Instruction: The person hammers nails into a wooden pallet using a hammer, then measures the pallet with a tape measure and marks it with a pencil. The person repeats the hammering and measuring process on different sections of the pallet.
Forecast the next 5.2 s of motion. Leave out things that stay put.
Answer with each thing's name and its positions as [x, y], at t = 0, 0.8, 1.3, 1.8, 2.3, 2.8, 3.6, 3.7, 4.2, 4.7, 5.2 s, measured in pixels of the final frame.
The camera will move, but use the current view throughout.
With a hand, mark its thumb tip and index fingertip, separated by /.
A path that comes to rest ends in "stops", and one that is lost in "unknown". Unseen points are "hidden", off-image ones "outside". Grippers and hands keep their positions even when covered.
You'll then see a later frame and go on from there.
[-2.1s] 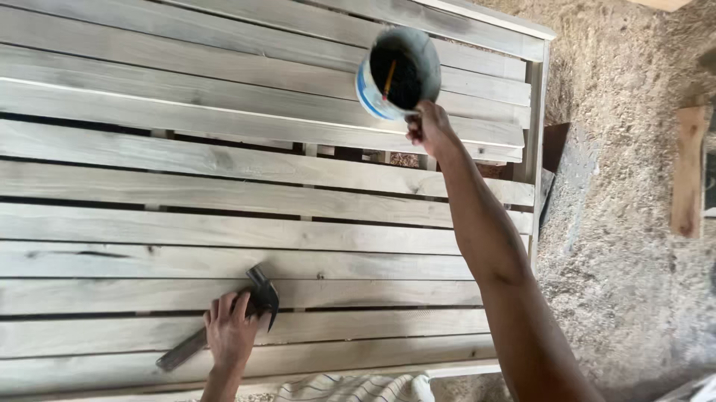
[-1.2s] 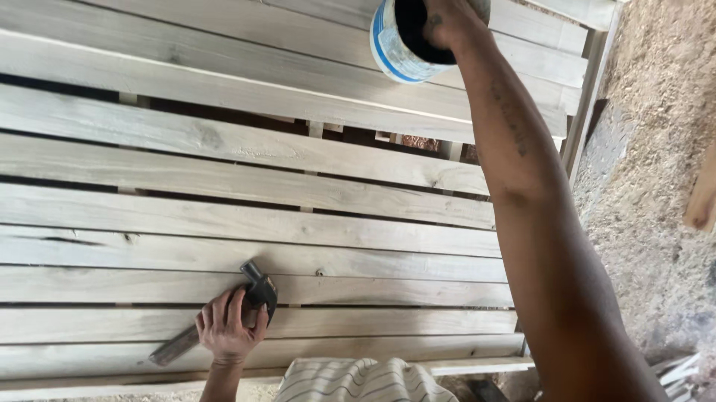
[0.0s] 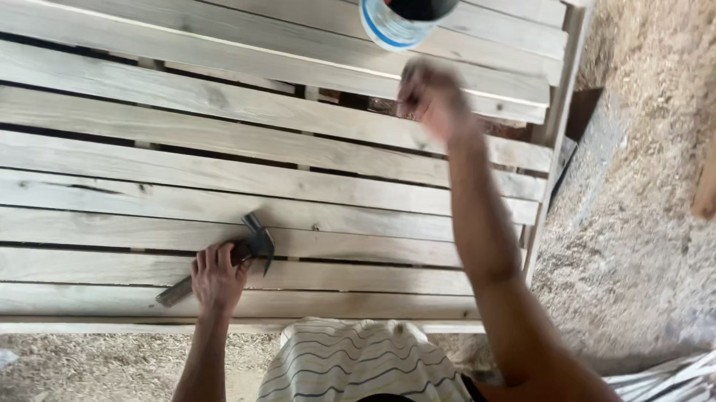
claw hammer: [224, 261] [408, 303] [407, 267] [429, 198] [442, 157] [454, 155] [341, 217] [324, 212] [244, 196] [242, 158] [284, 131]
small handful of nails: hidden [415, 287] [413, 270] [432, 200] [448, 143] hidden hidden hidden hidden hidden [316, 123]
left hand: [250, 260]/[230, 245] [429, 304]/[418, 305] [413, 270]/[403, 272] [448, 212]/[439, 208] [443, 180]/[428, 177] [448, 171]/[437, 167] [346, 246]/[347, 249] [327, 239]/[325, 244] [247, 223]/[249, 232] [263, 177]/[252, 191] [286, 154]/[271, 157]
right hand: [416, 77]/[416, 85] [422, 287]/[413, 283] [415, 268]/[408, 268] [454, 161]/[453, 157] [450, 143]/[451, 138] [455, 146]/[451, 145] [355, 223]/[332, 237] [333, 215]/[319, 234] [258, 212]/[259, 233] [306, 144]/[305, 152] [318, 117]/[313, 114]

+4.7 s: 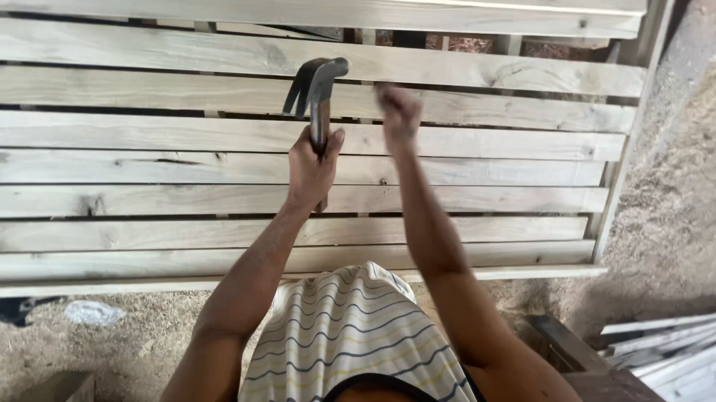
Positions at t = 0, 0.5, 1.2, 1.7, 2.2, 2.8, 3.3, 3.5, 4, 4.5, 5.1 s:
claw hammer: [319, 112] [359, 77] [332, 97] [216, 129] [108, 97] [154, 68] [149, 55] [135, 54] [107, 130] outside outside
small handful of nails: hidden [379, 66] [295, 116] [227, 156] [208, 55] [223, 56] [217, 57] [190, 77] [121, 130] [47, 186] [8, 29]
left hand: [342, 129]/[331, 145] [363, 102]/[346, 107] [343, 123]/[327, 129] [215, 159]/[208, 166] [123, 130]/[115, 139] [154, 95]/[148, 102] [155, 91]/[147, 99] [140, 89]/[131, 89] [114, 163]/[117, 164] outside outside
right hand: [376, 90]/[376, 99] [380, 59]/[375, 56] [345, 90]/[351, 79] [227, 163]/[231, 158] [212, 59]/[208, 57] [224, 53]/[219, 51] [223, 61]/[215, 57] [220, 54]/[223, 61] [143, 140]/[136, 159] [42, 173]/[55, 180] [16, 36]/[15, 30]

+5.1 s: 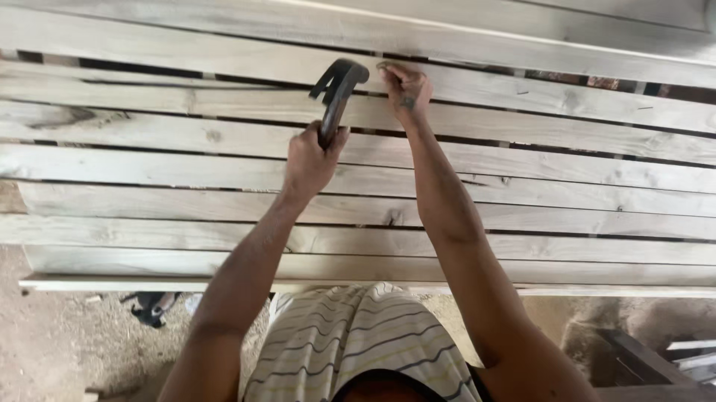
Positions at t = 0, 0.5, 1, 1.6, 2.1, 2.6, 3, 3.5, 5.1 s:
claw hammer: [335, 103] [368, 80] [338, 109] [213, 140] [89, 97] [111, 49] [135, 55] [257, 172] hidden
small handful of nails: [381, 67] [386, 69] [327, 112] [254, 165] [209, 50] hidden hidden hidden hidden
left hand: [347, 129]/[333, 143] [369, 112]/[353, 114] [345, 143]/[333, 148] [230, 168]/[226, 175] [134, 122]/[140, 136] [142, 87]/[135, 92] [156, 96]/[152, 109] [269, 198]/[257, 202] unknown
right hand: [387, 74]/[387, 68] [387, 76]/[382, 79] [382, 95]/[364, 110] [257, 161]/[255, 173] [211, 56]/[207, 53] [203, 41]/[193, 34] [222, 52]/[217, 48] [340, 98]/[342, 89] outside

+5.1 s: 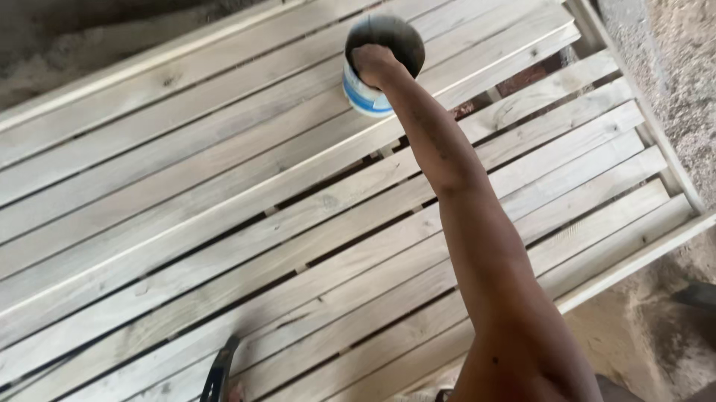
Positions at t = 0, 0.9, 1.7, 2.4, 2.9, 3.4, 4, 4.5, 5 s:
claw hammer: hidden [227, 377] outside outside outside outside outside hidden hidden
right hand: [363, 64]/[359, 67] [358, 51]/[361, 49] outside outside outside outside outside outside outside

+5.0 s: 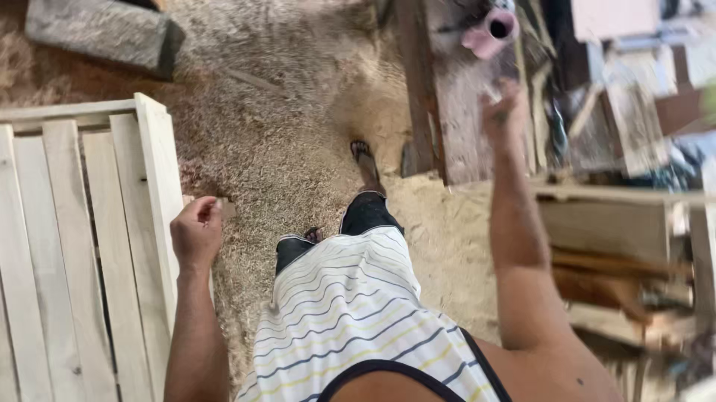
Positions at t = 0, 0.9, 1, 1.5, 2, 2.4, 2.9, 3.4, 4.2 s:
left hand: [220, 205]/[217, 202] [298, 234]/[298, 243] [283, 210]/[283, 216] outside outside/[6, 13] outside [61, 111]/[62, 114] [19, 105]/[15, 108] [74, 108]/[66, 107]
right hand: [522, 70]/[503, 67] outside outside outside outside/[29, 25] [2, 36]/[6, 83] outside outside outside

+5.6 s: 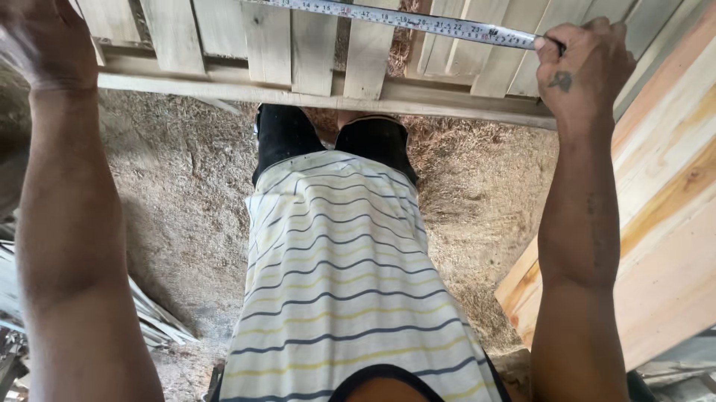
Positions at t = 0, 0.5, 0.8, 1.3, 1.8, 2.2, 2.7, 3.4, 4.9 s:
tape measure: [380, 17] [358, 44] [359, 42] [305, 69] [296, 91] [300, 91] [299, 89] [286, 89] [308, 93]
left hand: [47, 1]/outside [70, 20]/[81, 12] [64, 19]/[78, 8] [77, 41]/[90, 49] [88, 83]/[101, 87] [89, 75]/[103, 81] [99, 75]/[98, 56] [67, 78]/[75, 85] [69, 66]/[87, 75]
right hand: [546, 47]/[549, 44] [518, 69]/[521, 70] [519, 71]/[522, 69] [502, 98]/[507, 100] [486, 114]/[493, 116] [483, 115]/[490, 114] [484, 114]/[490, 109] [483, 115]/[490, 112] [482, 118]/[491, 115]

